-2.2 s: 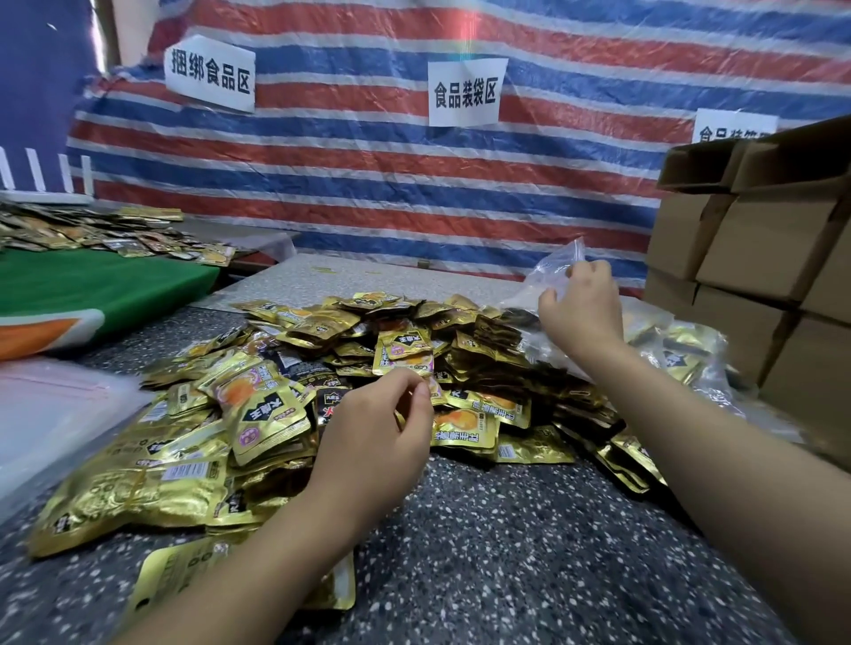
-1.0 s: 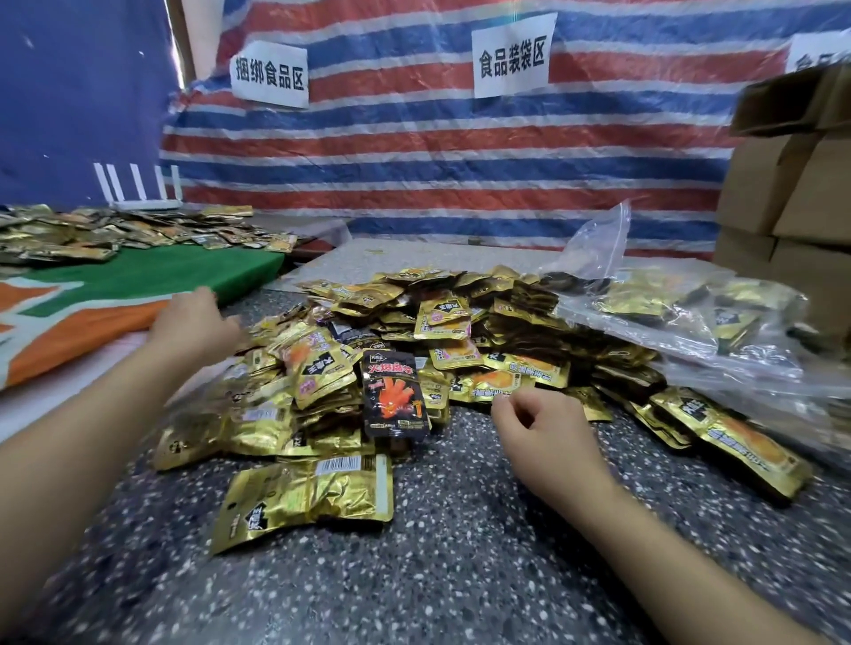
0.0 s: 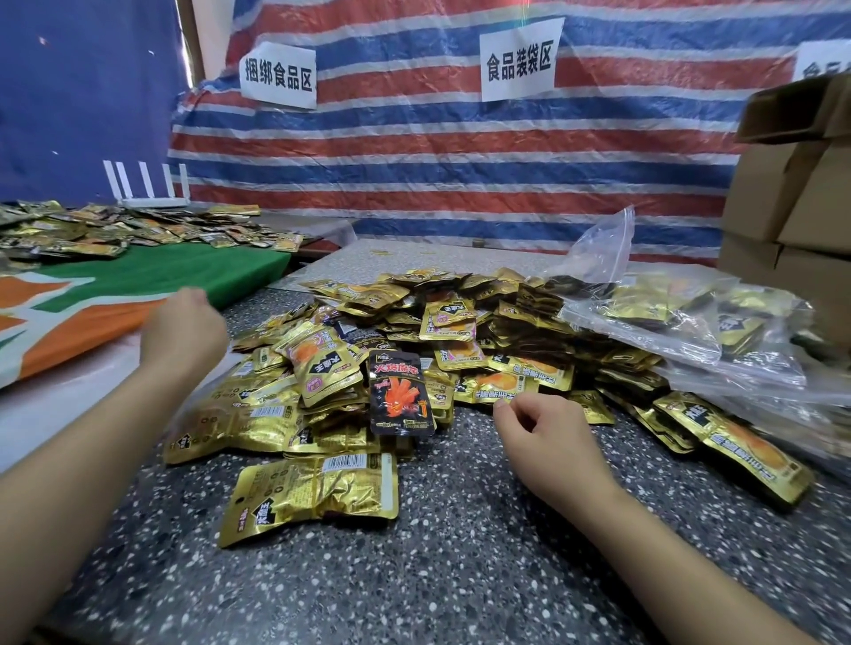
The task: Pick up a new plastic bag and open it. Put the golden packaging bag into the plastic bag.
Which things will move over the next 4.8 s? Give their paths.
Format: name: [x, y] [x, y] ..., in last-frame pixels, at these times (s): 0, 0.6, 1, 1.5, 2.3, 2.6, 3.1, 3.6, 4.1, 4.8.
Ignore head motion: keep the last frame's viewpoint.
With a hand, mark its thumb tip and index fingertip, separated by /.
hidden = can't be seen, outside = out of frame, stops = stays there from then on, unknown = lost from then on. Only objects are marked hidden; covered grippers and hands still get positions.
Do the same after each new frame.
clear zip bag with red seal line: [93, 392] [497, 355] [499, 373] [493, 368] [617, 338] [620, 353] [611, 387] [572, 335] [657, 382] [527, 467]
left hand: [190, 308]/[203, 304] [515, 355]/[520, 331] [534, 390]/[555, 367] [531, 413]/[564, 384] [520, 386]/[524, 393] [519, 379]/[519, 393] [519, 405]/[507, 424] [473, 356]/[476, 390] [568, 439]/[569, 377] [479, 329]/[433, 387]
right hand: [496, 400]/[525, 442] [540, 365]/[518, 398] [554, 350]/[541, 394] [551, 392]/[536, 403] [527, 370]/[527, 384] [519, 373]/[522, 382] [514, 410]/[504, 424] [578, 344]/[592, 373] [582, 359]/[600, 388] [637, 325]/[623, 375]

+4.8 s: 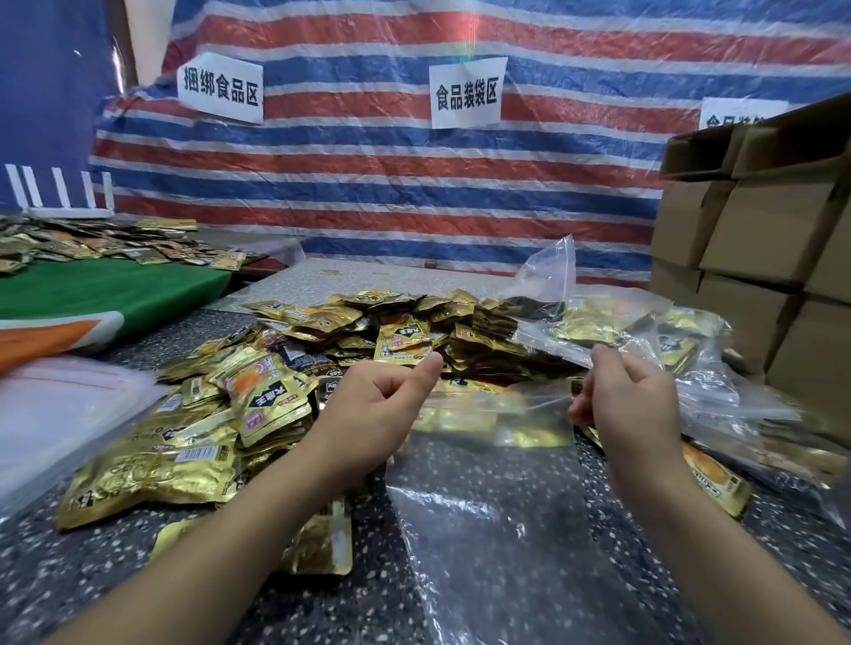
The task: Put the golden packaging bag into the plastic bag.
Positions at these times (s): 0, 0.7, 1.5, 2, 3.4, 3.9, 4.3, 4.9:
clear zip bag with red seal line: [499, 512] [475, 507] [496, 524] [468, 523] [480, 492] [471, 488] [470, 477] [461, 487]
bundle of golden snack packets: [505, 332] [490, 327] [524, 331] [514, 433] [486, 564] [472, 557] [459, 537] [462, 543]
left hand: [440, 356]/[391, 420] [444, 398]/[401, 435] [455, 415]/[427, 441] [452, 382]/[429, 410] [452, 365]/[441, 373] [446, 372]/[439, 410] [442, 349]/[426, 413] [455, 378]/[423, 427]
right hand: [592, 348]/[583, 399] [477, 347]/[480, 337] [556, 343]/[536, 336] [527, 415]/[505, 404] [518, 378]/[521, 393] [541, 293]/[530, 372] [474, 347]/[483, 311] [497, 340]/[492, 326]

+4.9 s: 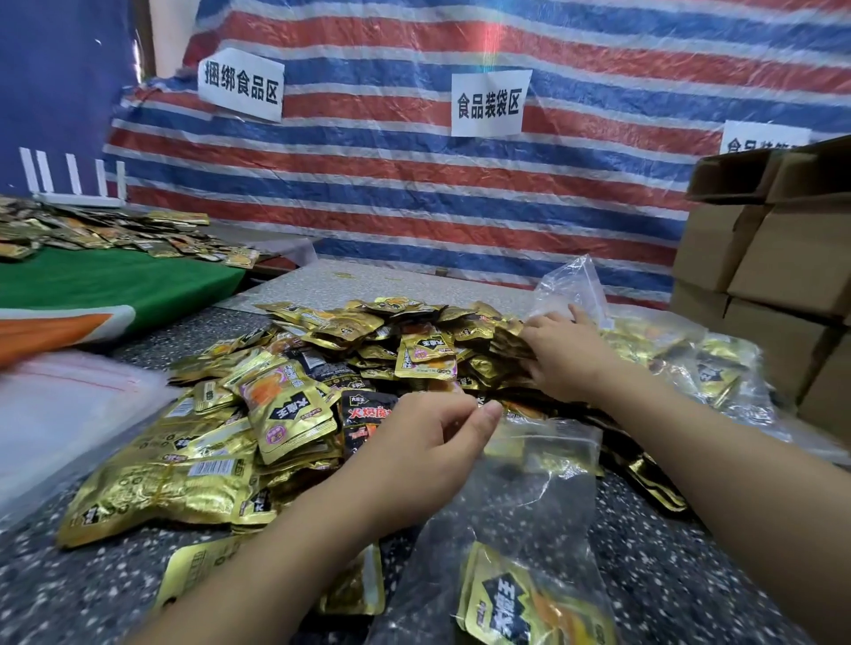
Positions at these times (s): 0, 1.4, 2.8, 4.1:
clear zip bag with red seal line: [505, 525] [528, 555] [513, 579] [550, 508]
bundle of golden snack packets: [529, 605] [543, 632] outside outside
bundle of golden snack packets: [521, 346] [627, 476] [611, 591] [666, 597]
left hand: [500, 403]/[461, 454] [516, 421]/[486, 463] [511, 424]/[515, 444] [501, 365]/[514, 376]
right hand: [524, 358]/[518, 342] [567, 421]/[550, 409] [547, 511]/[555, 540] [611, 384]/[615, 389]

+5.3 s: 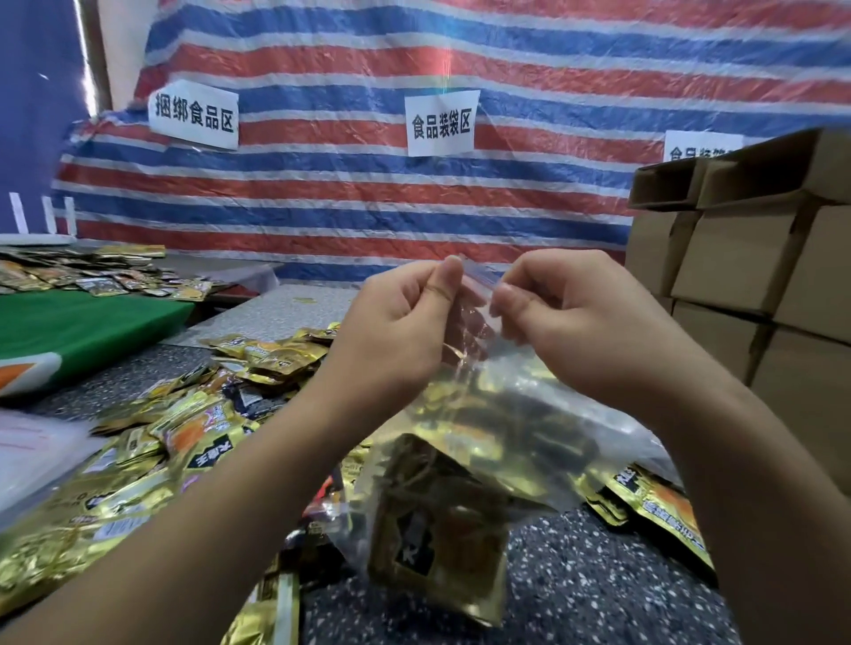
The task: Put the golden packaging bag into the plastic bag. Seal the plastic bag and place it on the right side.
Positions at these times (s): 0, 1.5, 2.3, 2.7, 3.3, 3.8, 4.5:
clear zip bag with red seal line: [465, 432] [460, 439] [463, 440] [470, 443] [441, 415] [410, 384] [410, 385]
bundle of golden snack packets: [436, 552] [431, 554] [425, 559] [454, 562] [404, 542] [392, 501] [382, 505]
bundle of golden snack packets: [439, 479] [437, 490] [429, 490] [451, 494] [399, 471] [389, 436] [382, 434]
left hand: [456, 259]/[484, 311] [468, 274]/[478, 313] [458, 270]/[468, 305] [472, 277]/[479, 309] [414, 250]/[426, 277] [366, 222]/[384, 249] [366, 222]/[381, 249]
right hand: [492, 284]/[496, 318] [467, 290]/[490, 329] [475, 297]/[485, 324] [471, 296]/[485, 324] [487, 306]/[505, 334] [520, 311]/[538, 334] [527, 321]/[538, 343]

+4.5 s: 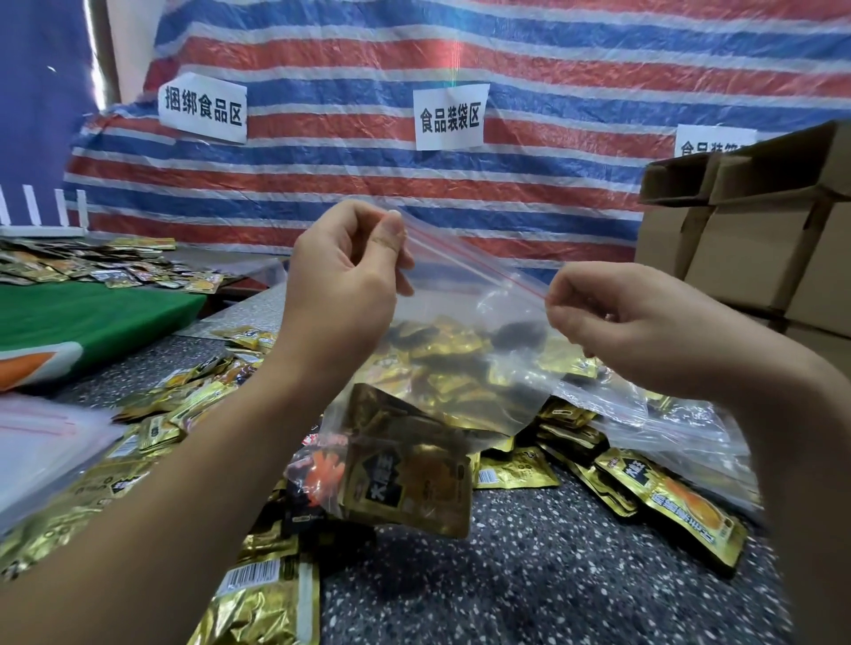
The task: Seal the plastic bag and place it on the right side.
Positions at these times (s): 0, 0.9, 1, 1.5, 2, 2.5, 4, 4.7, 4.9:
clear zip bag with red seal line: [432, 372] [459, 405] [463, 408] [469, 411] [464, 409] [481, 405] [535, 332] [540, 339] [531, 337]
bundle of golden snack packets: [406, 485] [421, 515] [414, 516] [426, 523] [425, 519] [442, 514] [516, 318] stops
bundle of golden snack packets: [406, 419] [420, 451] [421, 452] [427, 453] [429, 453] [438, 445] hidden hidden hidden
left hand: [392, 215]/[406, 241] [435, 244]/[441, 285] [434, 247]/[440, 287] [431, 254]/[436, 289] [437, 247]/[438, 286] [455, 249]/[449, 276] [461, 312]/[464, 314] [425, 297]/[433, 309] [399, 291]/[410, 309]
right hand: [547, 312]/[557, 334] [501, 303]/[508, 348] [502, 311]/[506, 351] [500, 316]/[508, 352] [498, 310]/[515, 349] [510, 289]/[511, 331] [535, 334]/[532, 337] [509, 352]/[499, 353] [504, 332]/[500, 338]

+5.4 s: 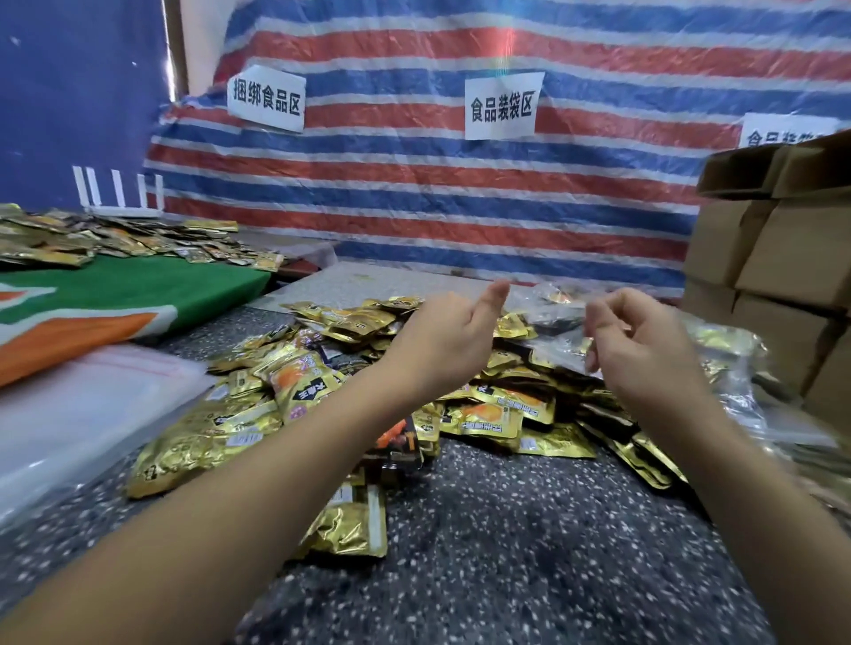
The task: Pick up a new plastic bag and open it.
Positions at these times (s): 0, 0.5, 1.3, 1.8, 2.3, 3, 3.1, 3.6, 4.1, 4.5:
clear zip bag with red seal line: [86, 419] [86, 419] [33, 424] [31, 429] [404, 424] [532, 416] [534, 414] [510, 435] [525, 422] [640, 400]
left hand: [506, 276]/[477, 359] [427, 362]/[405, 423] [177, 384]/[143, 393] [162, 361]/[163, 353] [504, 366]/[498, 337] [558, 480]/[576, 451] [559, 491]/[576, 438] [506, 406]/[476, 361] [492, 409]/[488, 382] [524, 413]/[525, 431]
right hand: [586, 297]/[580, 331] [532, 404]/[551, 473] [472, 465]/[480, 487] [466, 472]/[478, 493] [522, 419]/[501, 455] [543, 412]/[535, 469] [540, 432]/[533, 463] [550, 427]/[524, 455] [607, 408]/[592, 415] [527, 419]/[516, 423]

